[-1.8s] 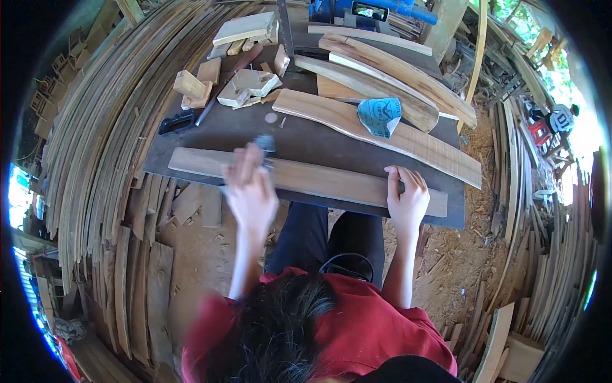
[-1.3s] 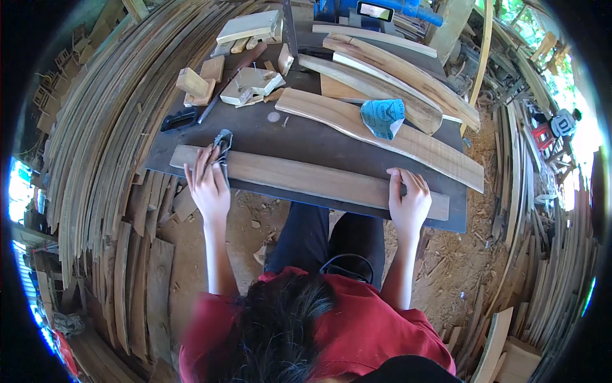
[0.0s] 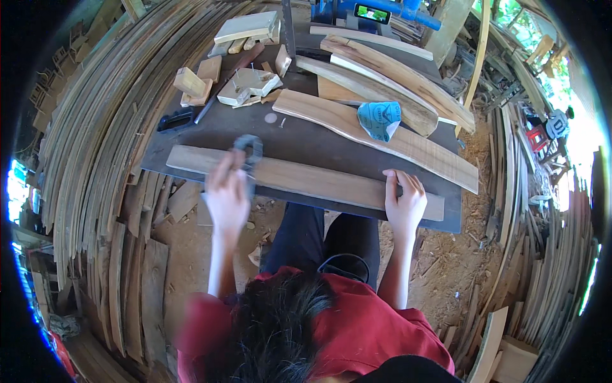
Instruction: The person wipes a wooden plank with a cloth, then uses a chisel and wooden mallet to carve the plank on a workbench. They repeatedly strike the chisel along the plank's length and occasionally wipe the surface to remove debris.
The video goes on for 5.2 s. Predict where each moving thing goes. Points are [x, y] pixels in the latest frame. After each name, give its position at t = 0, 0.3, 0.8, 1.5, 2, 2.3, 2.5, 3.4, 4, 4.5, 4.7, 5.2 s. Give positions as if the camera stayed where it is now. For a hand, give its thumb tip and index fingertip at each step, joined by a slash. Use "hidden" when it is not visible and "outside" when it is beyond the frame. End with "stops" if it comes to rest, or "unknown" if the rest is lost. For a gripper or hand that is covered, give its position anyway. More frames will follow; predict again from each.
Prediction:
gray wiping cloth: [248, 156] [309, 159] [202, 138] [209, 136] [186, 137] [248, 146] [194, 136] [230, 143] [230, 145] [194, 138] [235, 147] [220, 144]
left hand: [237, 172]/[242, 157] [307, 175]/[303, 156] [206, 146]/[199, 136] [212, 144]/[204, 138] [188, 145]/[181, 137] [242, 158]/[235, 142] [194, 147]/[188, 138] [229, 157]/[217, 142] [230, 159]/[218, 143] [195, 148]/[184, 138] [230, 160]/[217, 143] [221, 159]/[207, 142]

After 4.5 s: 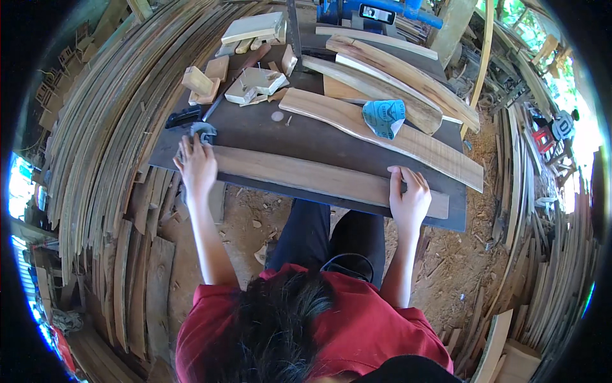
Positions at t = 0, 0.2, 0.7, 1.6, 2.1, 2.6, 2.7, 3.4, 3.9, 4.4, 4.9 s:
gray wiping cloth: [204, 135] [244, 144] [230, 141] [191, 135] [205, 134] [221, 139] [191, 135] [203, 134] [200, 135] [201, 134] [244, 182]
left hand: [204, 145]/[193, 134] [238, 156]/[226, 140] [230, 155]/[216, 139] [196, 143]/[183, 135] [205, 145]/[193, 135] [219, 150]/[203, 137] [193, 142]/[179, 137] [206, 144]/[194, 136] [207, 138]/[186, 135] [202, 142]/[190, 134] [232, 149]/[220, 137]

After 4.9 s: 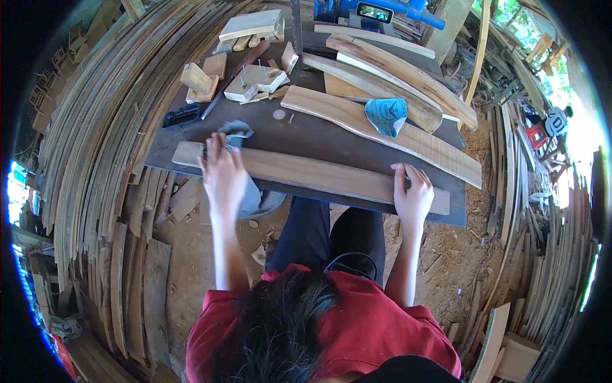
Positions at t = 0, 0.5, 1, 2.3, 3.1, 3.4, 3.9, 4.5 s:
gray wiping cloth: [244, 182] [251, 143] [245, 183] [248, 138] [252, 140] [218, 181] [219, 181] [247, 185]
left hand: [231, 148]/[218, 135] [244, 151]/[230, 136] [231, 147]/[217, 134] [245, 146]/[232, 133] [245, 150]/[230, 135] [204, 144]/[189, 135] [206, 145]/[192, 136] [230, 146]/[214, 135]

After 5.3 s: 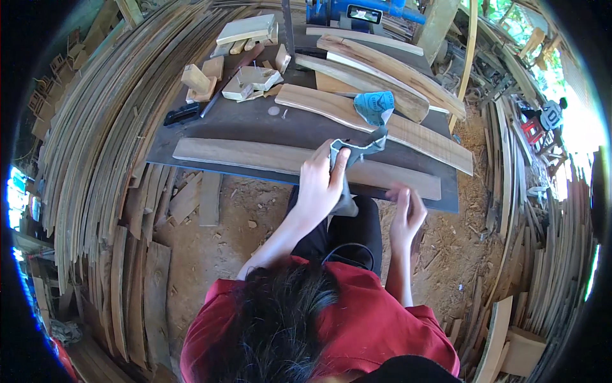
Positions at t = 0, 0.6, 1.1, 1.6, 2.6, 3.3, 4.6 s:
gray wiping cloth: [350, 161] [426, 202] [399, 170] [324, 154] [321, 151] [342, 155] [414, 179]
left hand: [347, 152]/[344, 152] [406, 223]/[420, 195] [281, 138]/[287, 127] [266, 139]/[269, 144] [242, 139]/[244, 143] stops
right hand: [404, 188]/[392, 184] [439, 209]/[423, 184] [401, 178]/[405, 164] [325, 168]/[326, 150] [324, 173]/[322, 154] [346, 172]/[345, 155] [410, 188]/[419, 171]

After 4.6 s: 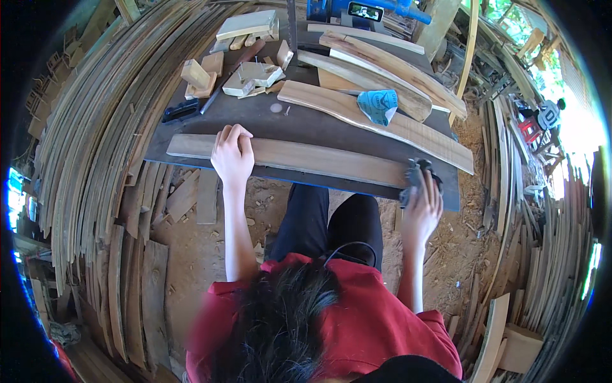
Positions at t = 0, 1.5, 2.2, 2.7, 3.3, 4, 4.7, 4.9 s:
gray wiping cloth: [417, 178] [441, 190] [304, 128] [322, 165] [331, 145] [288, 93] stops
left hand: [241, 135]/[245, 137] [242, 133]/[245, 137] [244, 134]/[247, 138] [293, 152]/[287, 132] [309, 166]/[315, 159] [210, 74]/[215, 72] [238, 62]/[226, 64] [243, 65]/[232, 65]
right hand: [413, 187]/[422, 170] [442, 200]/[448, 188] [328, 130]/[341, 91] [370, 178]/[372, 157] [360, 169]/[353, 151] [346, 141]/[345, 124] [374, 157]/[371, 155] [373, 157]/[370, 156]

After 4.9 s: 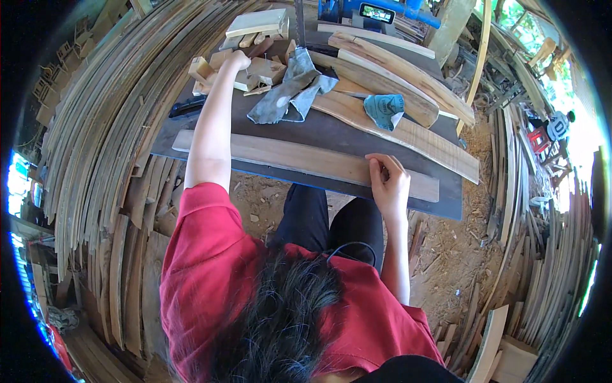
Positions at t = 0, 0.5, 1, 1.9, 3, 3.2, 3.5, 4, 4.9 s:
wooden-handled chisel: [243, 60] [244, 60] [243, 63] [247, 55] [134, 234] [137, 236] [136, 235] stops
left hand: [251, 63]/[240, 62] [255, 65]/[241, 63] [249, 65]/[241, 66] [250, 57]/[246, 63] [125, 231]/[137, 223] [127, 232]/[142, 226] [125, 234]/[139, 225] [123, 233]/[136, 224] [121, 229]/[135, 224]
right hand: [376, 161]/[372, 160] [374, 160]/[371, 159] [372, 161]/[370, 160] [372, 164]/[371, 161] [403, 135]/[400, 127] [410, 103]/[420, 90] [395, 103]/[408, 90] [412, 90]/[418, 91] [410, 80]/[415, 76]

